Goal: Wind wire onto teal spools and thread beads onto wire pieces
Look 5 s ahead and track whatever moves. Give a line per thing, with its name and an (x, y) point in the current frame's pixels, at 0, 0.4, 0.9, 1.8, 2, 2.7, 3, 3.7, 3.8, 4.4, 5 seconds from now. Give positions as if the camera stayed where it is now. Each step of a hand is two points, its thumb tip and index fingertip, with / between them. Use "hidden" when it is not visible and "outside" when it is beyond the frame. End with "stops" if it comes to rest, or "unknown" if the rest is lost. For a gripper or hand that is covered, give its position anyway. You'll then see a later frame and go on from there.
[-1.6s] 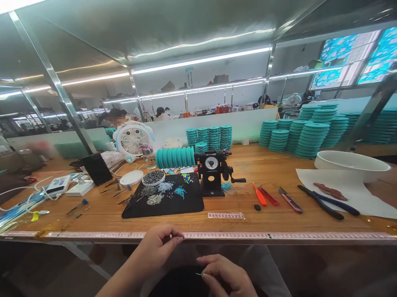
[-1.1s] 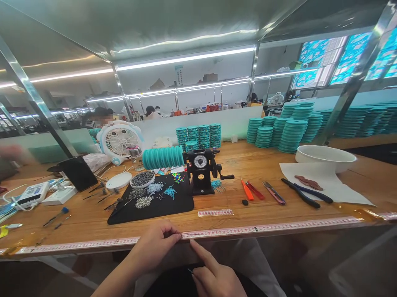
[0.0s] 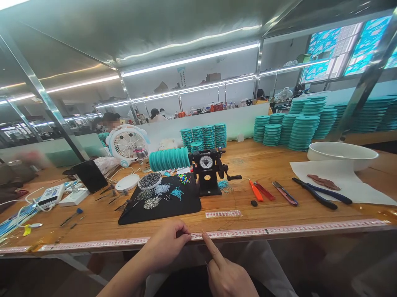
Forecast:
thin wire piece with small beads: hidden hidden hidden (212, 242) (215, 241) (206, 236) (211, 245) (205, 235) (204, 234) (186, 250) (186, 247)
left hand: (189, 235)/(189, 240) (188, 234)/(188, 240) (188, 232)/(188, 239) (185, 250)/(186, 251) (184, 248)/(183, 249) (193, 258)/(188, 264) (203, 263)/(196, 268) (204, 256)/(205, 277) (205, 253)/(206, 273) (194, 257)/(197, 258) (191, 253)/(198, 255)
right hand: (216, 263)/(214, 278) (218, 264)/(214, 279) (217, 263)/(211, 277) (211, 254)/(208, 265) (213, 255)/(212, 268) (214, 270)/(211, 277) (208, 263)/(205, 272) (201, 247)/(202, 261) (201, 242)/(202, 253) (196, 249)/(197, 265) (198, 259)/(205, 272)

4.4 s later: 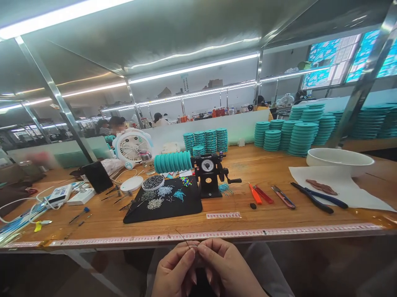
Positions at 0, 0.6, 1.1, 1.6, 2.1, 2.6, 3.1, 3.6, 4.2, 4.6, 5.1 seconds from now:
thin wire piece with small beads: (189, 245) (189, 243) (203, 259) (205, 256) (204, 258) (210, 244) (208, 252) (192, 211) (211, 202) (210, 199) (207, 195)
left hand: (196, 251)/(199, 253) (193, 247)/(199, 251) (207, 265)/(209, 277) (205, 256)/(209, 273) (208, 265)/(205, 280) (208, 272)/(211, 276) (212, 262)/(209, 274) (190, 217)/(190, 219) (211, 206)/(210, 210) (211, 200)/(209, 206) (209, 201)/(212, 207)
right hand: (198, 243)/(199, 260) (200, 252)/(206, 266) (203, 261)/(206, 262) (204, 249)/(209, 258) (209, 252)/(207, 257) (209, 257)/(214, 266) (207, 260)/(212, 265) (227, 191)/(235, 197) (210, 236)/(207, 239) (216, 192)/(218, 196) (209, 179)/(207, 182)

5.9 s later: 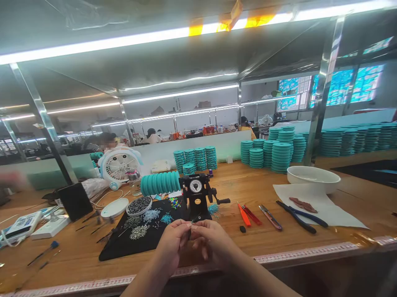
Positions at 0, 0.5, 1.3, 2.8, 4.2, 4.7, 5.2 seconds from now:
left hand: (193, 224)/(189, 229) (196, 226)/(193, 232) (198, 227)/(194, 234) (193, 223)/(191, 229) (193, 226)/(193, 231) (194, 227)/(197, 234) (194, 228)/(195, 235)
right hand: (191, 224)/(196, 228) (192, 220)/(198, 228) (197, 222)/(199, 231) (194, 233)/(197, 240) (198, 226)/(195, 234) (199, 214)/(197, 219) (199, 222)/(195, 228)

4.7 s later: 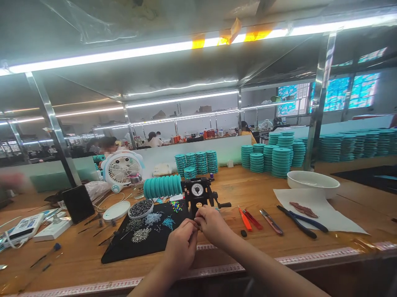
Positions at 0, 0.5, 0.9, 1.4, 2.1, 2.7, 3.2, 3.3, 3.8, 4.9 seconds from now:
thin wire piece with small beads: (197, 224) (196, 228) (197, 226) (197, 228) (195, 232) (195, 224) (194, 230) (195, 228) (198, 229) (196, 236)
left hand: (197, 230)/(199, 237) (197, 231)/(198, 238) (198, 232)/(200, 239) (197, 231)/(197, 238) (196, 229)/(195, 236) (196, 233)/(201, 238) (193, 228)/(195, 232) (193, 229)/(195, 235) (193, 232)/(198, 235) (199, 243)/(192, 244)
right hand: (201, 217)/(199, 222) (202, 225)/(197, 231) (202, 219)/(199, 223) (203, 226)/(197, 232) (200, 231)/(202, 237) (200, 219)/(197, 222) (195, 233)/(198, 236) (194, 230)/(197, 235) (198, 228)/(201, 234) (195, 229)/(200, 238)

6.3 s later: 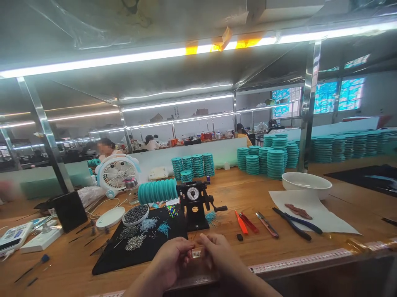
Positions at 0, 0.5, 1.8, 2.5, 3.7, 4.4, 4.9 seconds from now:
right hand: (194, 238)/(201, 254) (194, 230)/(199, 237) (198, 235)/(199, 239) (200, 234)/(199, 228) (193, 223)/(202, 228) (195, 231)/(195, 235) (203, 241)/(202, 245)

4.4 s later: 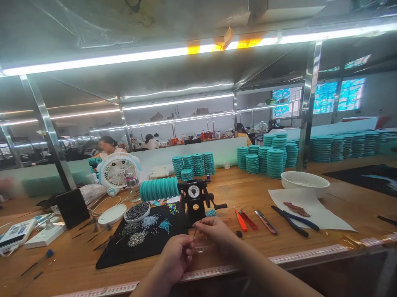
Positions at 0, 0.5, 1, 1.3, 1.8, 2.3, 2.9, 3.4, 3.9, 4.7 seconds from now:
thin wire piece with small beads: (195, 233) (196, 236) (194, 238) (194, 242) (196, 242) (196, 242) (201, 239) (199, 237) stops
left hand: (193, 240)/(193, 241) (194, 240)/(193, 240) (192, 245)/(190, 246) (192, 249)/(192, 250) (193, 251)/(193, 252) (194, 251)/(193, 252) (200, 241)/(196, 242) (199, 242)/(196, 243) (199, 244)/(197, 242) (198, 241)/(196, 243)
right hand: (196, 227)/(196, 230) (203, 236)/(203, 241) (222, 238)/(222, 244) (228, 242)/(227, 247) (231, 241)/(230, 248) (231, 242)/(232, 250) (216, 224)/(218, 233) (195, 269)/(195, 271) (202, 265)/(206, 275) (202, 260)/(201, 269)

